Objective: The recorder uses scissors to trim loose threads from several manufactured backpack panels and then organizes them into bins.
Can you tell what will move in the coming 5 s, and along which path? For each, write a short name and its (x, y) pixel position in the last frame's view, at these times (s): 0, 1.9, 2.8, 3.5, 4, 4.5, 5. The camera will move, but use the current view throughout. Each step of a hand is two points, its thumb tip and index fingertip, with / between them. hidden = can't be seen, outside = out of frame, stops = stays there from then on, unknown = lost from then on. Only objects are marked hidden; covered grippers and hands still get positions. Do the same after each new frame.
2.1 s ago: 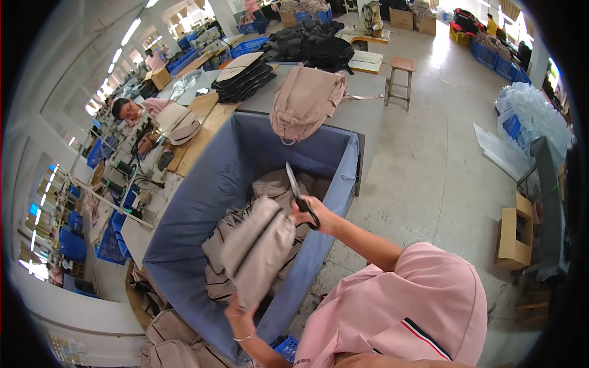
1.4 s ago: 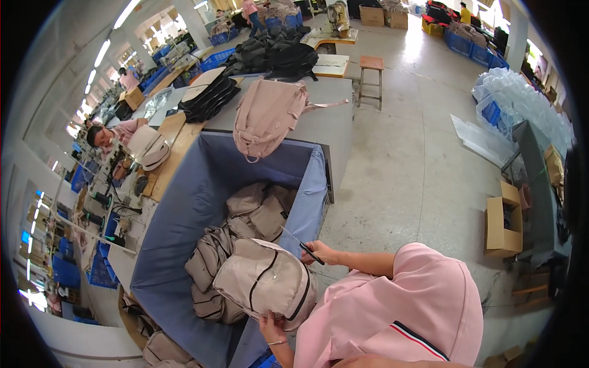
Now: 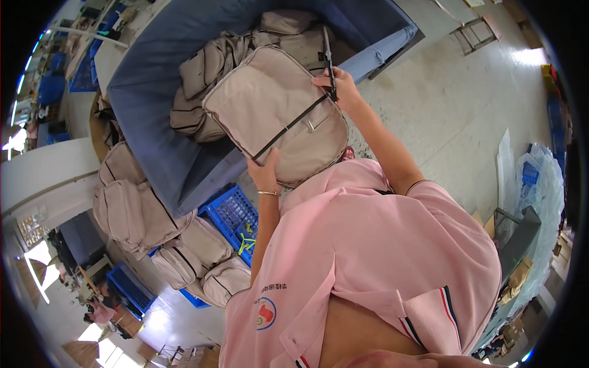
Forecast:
black-handled scissors: (329, 64) (335, 103) (331, 87) (321, 102) (288, 73) (317, 106) (323, 111)
beige backpack panel with black zipper: (276, 115) (280, 115) (277, 116) (245, 127) (262, 136) (253, 141) (265, 136)
left hand: (277, 150)/(254, 143) (279, 150)/(259, 143) (278, 152)/(257, 144) (200, 154)/(196, 147) (221, 122)/(223, 114) (236, 102)/(242, 97) (270, 98)/(266, 99)
right hand: (314, 81)/(322, 76) (329, 117)/(348, 116) (323, 100)/(344, 106) (308, 124)/(314, 118) (296, 81)/(302, 74) (306, 126)/(314, 121) (312, 123)/(319, 117)

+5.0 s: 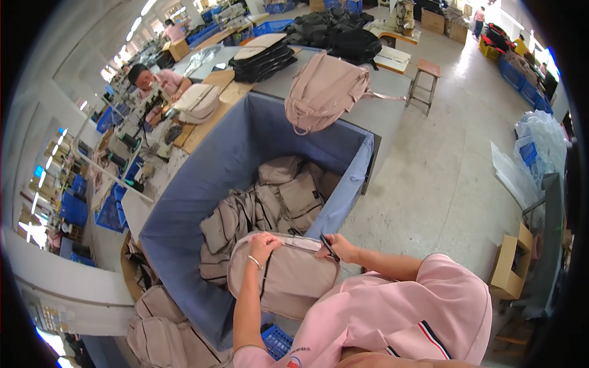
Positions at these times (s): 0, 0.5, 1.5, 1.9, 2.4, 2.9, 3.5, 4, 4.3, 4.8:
black-handled scissors: (325, 241) (316, 235) (311, 248) (307, 247) (307, 245) (307, 240) (306, 240) (303, 234) (291, 259) (265, 280)
beige backpack panel with black zipper: (285, 274) (285, 274) (283, 274) (283, 274) (281, 274) (278, 273) (280, 274) (267, 314) outside outside
left hand: (282, 243)/(279, 245) (270, 241)/(268, 241) (273, 241)/(272, 242) (274, 242)/(272, 242) (275, 241)/(274, 242) (256, 296)/(244, 304) (291, 302)/(288, 303) (281, 346)/(279, 344) outside outside
right hand: (319, 254)/(324, 247) (319, 244)/(329, 241) (315, 261)/(328, 247) (310, 261)/(323, 244) (309, 259)/(323, 243) (308, 253)/(323, 243) (313, 252)/(320, 236) (307, 242)/(312, 238) (297, 264)/(299, 261) (271, 285)/(273, 283)

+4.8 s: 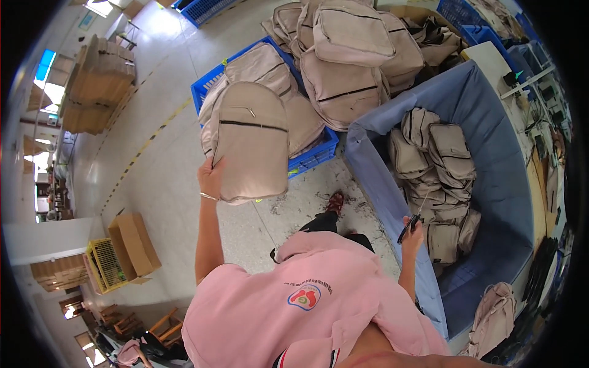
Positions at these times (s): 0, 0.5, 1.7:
black-handled scissors: (416, 218) (398, 209) (349, 189)
beige backpack panel with black zipper: (250, 143) (193, 132) (265, 74)
left hand: (219, 159)/(219, 158) (166, 107)/(173, 102) (254, 108)/(247, 92)
right hand: (409, 223)/(408, 223) (392, 214)/(399, 214) (337, 194)/(352, 194)

